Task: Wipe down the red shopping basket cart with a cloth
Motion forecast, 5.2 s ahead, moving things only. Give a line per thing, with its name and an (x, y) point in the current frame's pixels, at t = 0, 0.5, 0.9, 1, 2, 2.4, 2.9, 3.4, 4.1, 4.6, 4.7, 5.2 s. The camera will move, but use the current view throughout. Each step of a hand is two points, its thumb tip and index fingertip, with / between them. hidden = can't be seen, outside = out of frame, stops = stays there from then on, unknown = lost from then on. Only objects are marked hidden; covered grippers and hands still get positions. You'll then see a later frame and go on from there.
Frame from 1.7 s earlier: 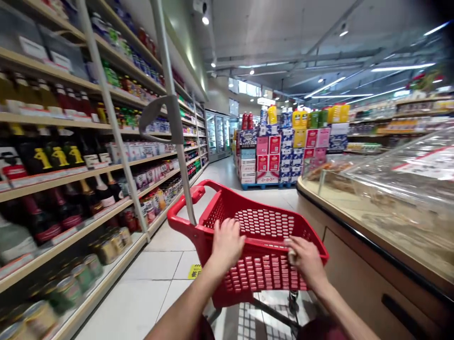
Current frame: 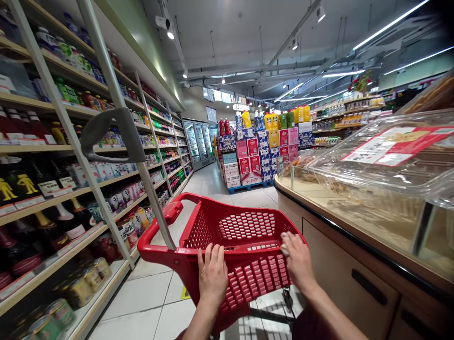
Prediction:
small whitish cloth: (284, 249) (267, 245) (282, 245) (300, 241) (270, 244) (259, 246) (215, 251) (219, 254) (257, 247) (288, 243) (288, 244) (253, 247)
left hand: (221, 260)/(224, 246) (227, 262)/(230, 243) (229, 265)/(228, 244) (230, 266)/(227, 244) (229, 272)/(227, 247) (206, 268)/(204, 244) (188, 278)/(192, 249) (208, 272)/(211, 247) (234, 264)/(233, 242) (236, 273)/(236, 246) stops
right hand: (289, 252)/(278, 236) (284, 252)/(268, 236) (291, 251)/(277, 234) (300, 251)/(290, 232) (272, 253)/(258, 238) (262, 255)/(252, 239) (223, 256)/(213, 240) (238, 260)/(222, 244) (275, 251)/(261, 236) (292, 251)/(281, 234) (292, 251)/(284, 234) (271, 255)/(257, 240)

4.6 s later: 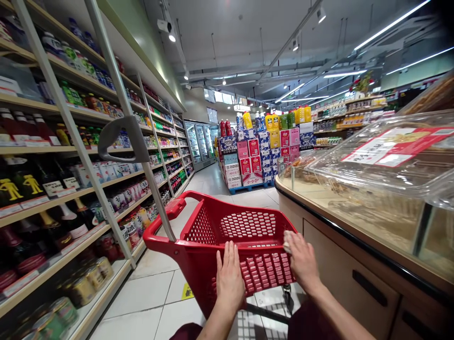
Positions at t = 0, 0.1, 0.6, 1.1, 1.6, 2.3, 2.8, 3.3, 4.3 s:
red shopping basket cart: (231, 249) (229, 248) (227, 249) (231, 251) (231, 252) (234, 259) (233, 252) (230, 248) (232, 248)
small whitish cloth: (287, 244) (286, 245) (252, 248) (274, 247) (237, 254) (230, 251) (239, 252) (293, 243) (269, 244)
left hand: (234, 273)/(235, 246) (235, 273)/(235, 246) (235, 273)/(236, 248) (231, 275)/(231, 249) (211, 272)/(213, 248) (186, 276)/(193, 248) (223, 271)/(224, 247) (244, 269)/(243, 246) (239, 271)/(238, 246)
right hand: (290, 252)/(280, 235) (290, 252)/(283, 235) (270, 256)/(256, 241) (276, 254)/(264, 236) (248, 259)/(238, 241) (232, 257)/(222, 241) (256, 257)/(243, 242) (296, 252)/(284, 236) (274, 254)/(260, 238)

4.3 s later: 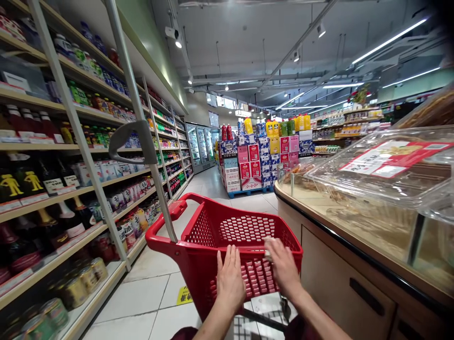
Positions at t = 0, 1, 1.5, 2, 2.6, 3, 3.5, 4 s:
red shopping basket cart: (232, 252) (231, 254) (232, 253) (234, 251) (238, 254) (235, 263) (241, 255) (241, 248)
small whitish cloth: (268, 249) (245, 254) (287, 247) (263, 250) (228, 253) (160, 183) (189, 243) (206, 247)
left hand: (238, 276)/(238, 250) (228, 270)/(226, 248) (231, 272)/(229, 248) (240, 270)/(236, 247) (162, 263)/(164, 237) (170, 268)/(173, 240) (183, 266)/(186, 239) (182, 267)/(187, 237)
right hand: (273, 259)/(260, 242) (262, 260)/(244, 245) (286, 256)/(276, 240) (279, 255)/(267, 240) (238, 259)/(229, 243) (175, 206)/(154, 198) (197, 248)/(180, 243) (217, 271)/(209, 258)

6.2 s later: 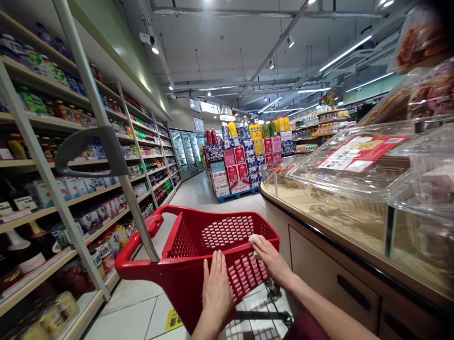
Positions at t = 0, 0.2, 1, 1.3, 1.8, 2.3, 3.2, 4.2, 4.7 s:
red shopping basket cart: (211, 257) (209, 258) (214, 263) (213, 264) (212, 270) (214, 275) (215, 271) (217, 262) (218, 259)
small whitish cloth: (254, 242) (268, 245) (229, 253) (219, 258) (210, 264) (141, 253) (169, 320) (218, 254) (262, 240)
left hand: (225, 282)/(224, 256) (225, 285)/(223, 257) (213, 281)/(211, 255) (206, 286)/(206, 259) (137, 306)/(139, 270) (132, 309)/(139, 268) (135, 313)/(139, 270) (201, 285)/(203, 258) (221, 280)/(221, 254)
right hand: (266, 249)/(256, 239) (272, 247)/(264, 235) (241, 257)/(229, 248) (232, 260)/(220, 250) (217, 268)/(206, 254) (155, 260)/(132, 260) (182, 322)/(163, 317) (233, 258)/(221, 248) (262, 248)/(253, 236)

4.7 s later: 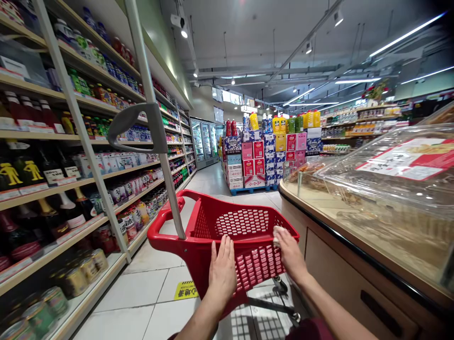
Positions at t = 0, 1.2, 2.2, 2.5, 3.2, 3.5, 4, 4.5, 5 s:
red shopping basket cart: (231, 246) (232, 245) (232, 251) (231, 253) (233, 242) (233, 240) (230, 237) (235, 237) (232, 241)
small whitish cloth: (277, 236) (267, 267) (224, 271) (208, 261) (261, 255) (271, 251) (290, 233) (274, 228) (220, 233)
left hand: (232, 265)/(234, 242) (233, 272)/(237, 247) (203, 285)/(211, 257) (194, 285)/(199, 257) (244, 264)/(249, 241) (261, 262)/(263, 242) (269, 263)/(272, 243) (191, 238)/(188, 218) (190, 244)/(190, 230)
right hand: (276, 243)/(268, 231) (274, 271)/(263, 257) (231, 276)/(220, 265) (215, 273)/(203, 265) (269, 265)/(259, 255) (277, 261)/(268, 251) (300, 249)/(293, 236) (282, 241)/(277, 226) (227, 242)/(215, 230)

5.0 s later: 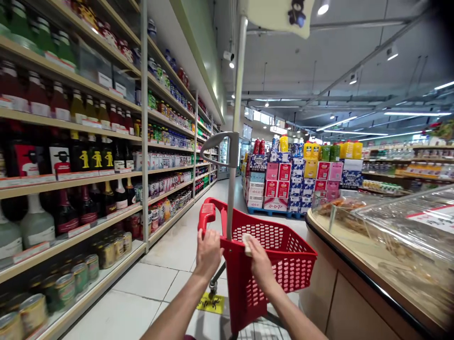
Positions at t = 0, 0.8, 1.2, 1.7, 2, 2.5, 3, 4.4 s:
red shopping basket cart: (259, 253) (259, 253) (259, 258) (251, 259) (247, 258) (249, 262) (242, 271) (250, 274)
small whitish cloth: (247, 243) (293, 244) (290, 246) (273, 249) (234, 233) (230, 232) (271, 251) (216, 235)
left hand: (221, 245)/(221, 233) (264, 240)/(263, 230) (260, 246)/(259, 235) (271, 241)/(272, 231) (230, 236)/(235, 228) (226, 234)/(232, 229) (272, 259)/(271, 243) (227, 240)/(234, 233)
right hand: (252, 254)/(244, 239) (305, 258)/(292, 244) (299, 256)/(283, 239) (269, 254)/(271, 223) (284, 264)/(271, 245) (285, 261)/(278, 253) (282, 265)/(277, 257) (289, 270)/(280, 259)

